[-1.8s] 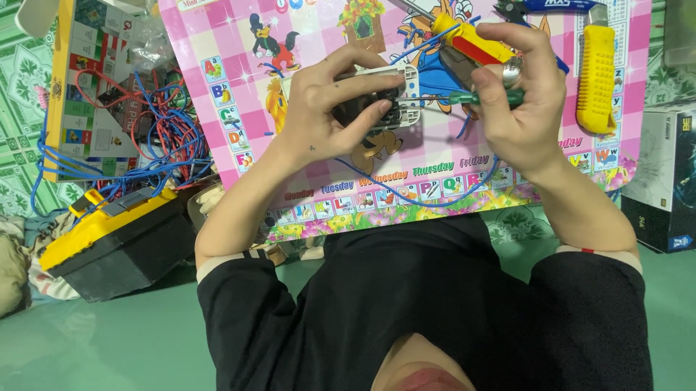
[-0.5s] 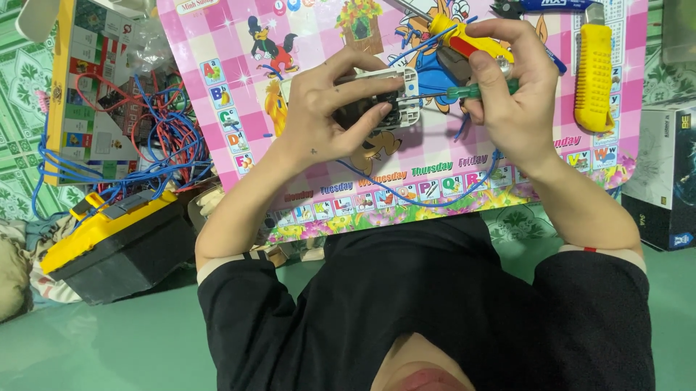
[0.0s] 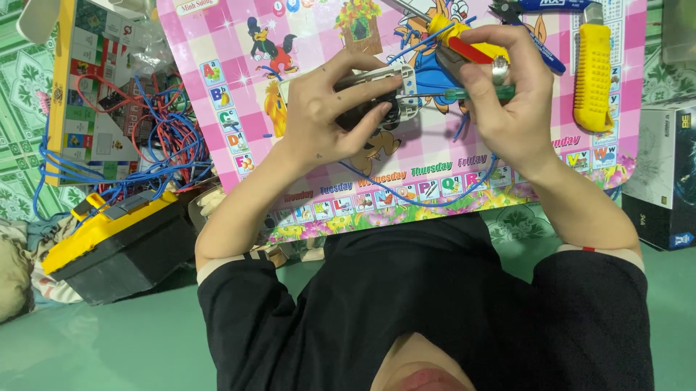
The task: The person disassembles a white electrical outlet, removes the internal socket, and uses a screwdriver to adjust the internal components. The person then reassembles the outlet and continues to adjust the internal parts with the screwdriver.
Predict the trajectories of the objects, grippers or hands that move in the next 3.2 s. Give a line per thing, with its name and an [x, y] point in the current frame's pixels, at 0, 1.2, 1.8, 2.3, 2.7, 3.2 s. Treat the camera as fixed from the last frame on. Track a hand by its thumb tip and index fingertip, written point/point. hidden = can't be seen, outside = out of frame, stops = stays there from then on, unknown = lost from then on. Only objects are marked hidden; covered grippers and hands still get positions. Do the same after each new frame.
white electrical outlet with dark socket modules: [378, 97] [372, 101] [369, 102] [374, 101] [373, 95] [401, 115]
green-handled screwdriver: [459, 95] [460, 98] [459, 98] [451, 101] [499, 48] [507, 46]
left hand: [388, 99]/[398, 83] [385, 102]/[396, 83] [386, 101]/[394, 83] [384, 102]/[393, 83] [382, 95]/[389, 77] [412, 134]/[417, 117]
right hand: [469, 61]/[470, 38] [460, 89]/[462, 38] [452, 96]/[463, 45] [455, 105]/[455, 58] [514, 46]/[508, 30] [521, 46]/[523, 17]

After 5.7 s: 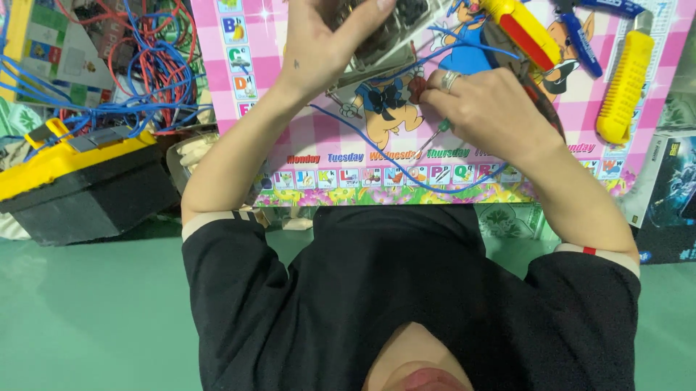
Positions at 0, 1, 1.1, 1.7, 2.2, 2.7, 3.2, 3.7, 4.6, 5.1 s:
white electrical outlet with dark socket modules: [391, 26] [435, 51] [433, 55] [436, 54] [439, 57] [439, 51] [436, 47] [441, 54] [433, 56] [429, 49]
green-handled screwdriver: [442, 128] [519, 145] [522, 142] [519, 138] [518, 142] [513, 140] [516, 136] [524, 136] [473, 116] [554, 119]
left hand: [391, 2]/outside [451, 74]/[455, 17] [451, 76]/[455, 23] [454, 81]/[443, 10] [452, 85]/[442, 12] [453, 80]/[444, 13] [451, 80]/[441, 5] [453, 85]/[444, 12] [437, 65]/[445, 11] [440, 76]/outside
right hand: [447, 96]/[436, 100] [476, 79]/[487, 78] [470, 77]/[496, 70] [473, 72]/[499, 67] [468, 73]/[493, 72] [468, 72]/[483, 67] [473, 74]/[487, 65] [477, 76]/[499, 68] [439, 86]/[448, 76] [482, 97]/[494, 92]

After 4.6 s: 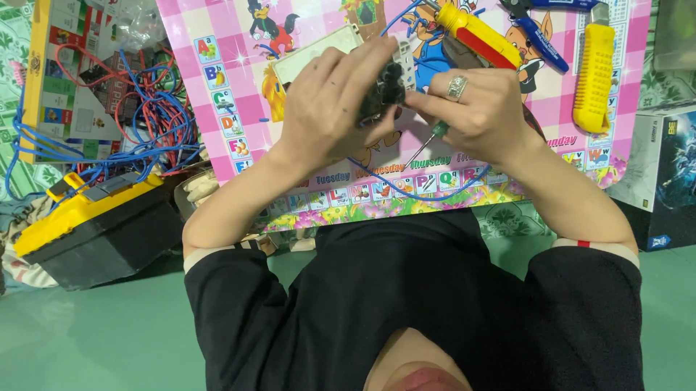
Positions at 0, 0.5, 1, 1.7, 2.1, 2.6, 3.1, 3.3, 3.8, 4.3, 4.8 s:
white electrical outlet with dark socket modules: [388, 83] [378, 80] [389, 108] [395, 109] [395, 107] [395, 107] [385, 91] [381, 88] [378, 79] [369, 78] [375, 75]
green-handled screwdriver: [438, 130] [507, 127] [492, 150] [472, 160] [460, 159] [462, 158] [492, 71] [498, 61] [561, 20] [476, 40] [455, 65]
left hand: [396, 89]/[388, 44] [394, 101]/[370, 32] [409, 120]/[384, 90] [408, 119]/[388, 95] [406, 114]/[389, 91] [408, 114]/[388, 90] [409, 110]/[376, 65] [399, 107]/[373, 62] [395, 95]/[373, 55] [360, 60]/[343, 49] [339, 49]/[347, 45]
right hand: [401, 107]/[409, 97] [438, 115]/[448, 108] [425, 124]/[432, 114] [419, 122]/[422, 117] [421, 113]/[417, 111] [412, 124]/[418, 109] [486, 76]/[494, 63] [490, 70]/[533, 59] [547, 32]/outside [465, 52]/[473, 39] [430, 78]/[443, 61]

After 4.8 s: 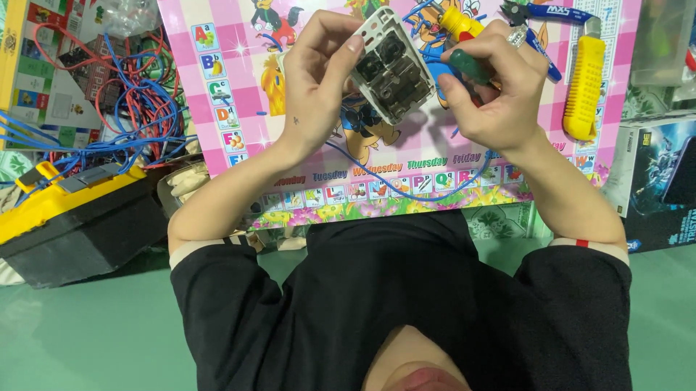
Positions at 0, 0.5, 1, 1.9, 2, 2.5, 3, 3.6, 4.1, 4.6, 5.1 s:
white electrical outlet with dark socket modules: [390, 68] [389, 66] [392, 73] [398, 77] [403, 82] [411, 102] [427, 94] [424, 63] [423, 73] [429, 83] [426, 86]
green-handled screwdriver: [465, 64] [468, 70] [459, 75] [483, 59] [489, 55] [497, 51] [503, 55] [488, 61] [497, 70] [497, 69] [491, 70]
left hand: [357, 39]/[363, 36] [352, 39]/[347, 46] [358, 48]/[350, 59] [374, 67]/[363, 68] [384, 75]/[375, 74] [416, 154]/[421, 146] [411, 105]/[412, 95] [390, 62]/[385, 54] [386, 94]/[362, 16] [405, 114]/[403, 40] [416, 116]/[421, 59]
right hand: [440, 75]/[453, 59] [421, 109]/[445, 61] [419, 104]/[437, 66] [462, 67]/[452, 55] [468, 58]/[460, 48] [476, 48]/[469, 47] [476, 44]/[471, 50] [450, 84]/[449, 48] [437, 112]/[453, 47] [455, 117]/[451, 56] [446, 114]/[451, 58]

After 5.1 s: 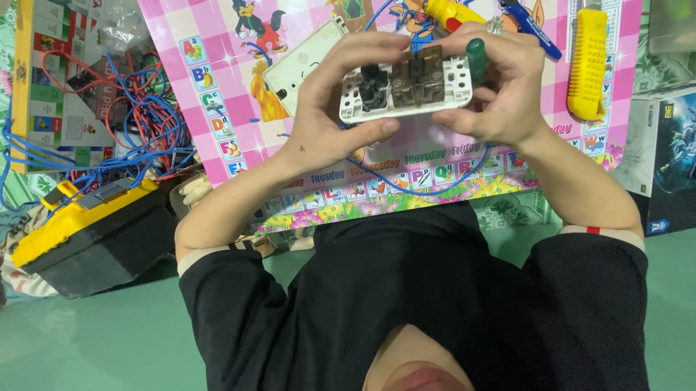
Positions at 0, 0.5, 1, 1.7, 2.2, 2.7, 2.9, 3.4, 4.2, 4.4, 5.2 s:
white electrical outlet with dark socket modules: [407, 84] [393, 69] [342, 43] [357, 54] [365, 33] [346, 47] [348, 49] [352, 51] [348, 53] [352, 52] [347, 48]
green-handled screwdriver: [476, 60] [511, 46] [508, 73] [482, 26] [459, 57] [435, 98] [426, 96] [427, 101] [429, 93] [431, 89] [437, 82]
left hand: [395, 117]/[394, 59] [386, 99]/[387, 61] [353, 65]/[290, 23] [350, 66]/[324, 47] [361, 85]/[345, 3] [339, 76]/[320, 34] [345, 72]/[314, 43] [351, 65]/[319, 46] [360, 75]/[321, 59] [368, 76]/[331, 28] [365, 67]/[333, 13]
right hand: [432, 110]/[434, 51] [520, 57]/[474, 30] [525, 77]/[544, 79] [488, 41]/[511, 46] [455, 64]/[453, 44] [433, 102]/[416, 91] [429, 100]/[405, 91] [429, 105]/[402, 97] [427, 96]/[410, 91] [428, 91]/[412, 79] [420, 83]/[411, 64]

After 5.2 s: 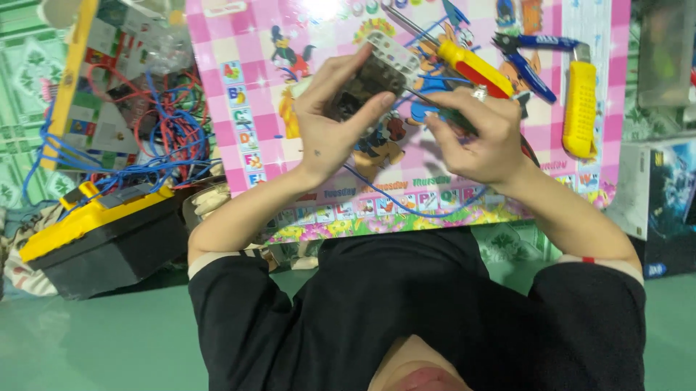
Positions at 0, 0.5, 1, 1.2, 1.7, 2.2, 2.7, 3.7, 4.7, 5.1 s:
white electrical outlet with dark socket modules: [374, 78] [369, 81] [369, 84] [372, 85] [373, 85] [378, 84] [389, 86] stops
green-handled screwdriver: [448, 113] [452, 106] [461, 98] [464, 99] [464, 101] [465, 102] [458, 111] [466, 109] stops
left hand: [388, 94]/[366, 49] [395, 100]/[368, 55] [395, 99]/[376, 63] [396, 101]/[379, 64] [397, 101]/[383, 65] [402, 104]/[387, 65] [399, 99]/[389, 68] [393, 94]/[385, 61] stops
right hand: [433, 113]/[426, 96] [439, 109]/[426, 97] [438, 98]/[431, 89] [439, 97]/[432, 92] [438, 98]/[432, 91] [436, 101]/[432, 97] [434, 106]/[434, 98] [437, 105]/[431, 103] [439, 102]/[432, 98] [431, 105]/[432, 96]

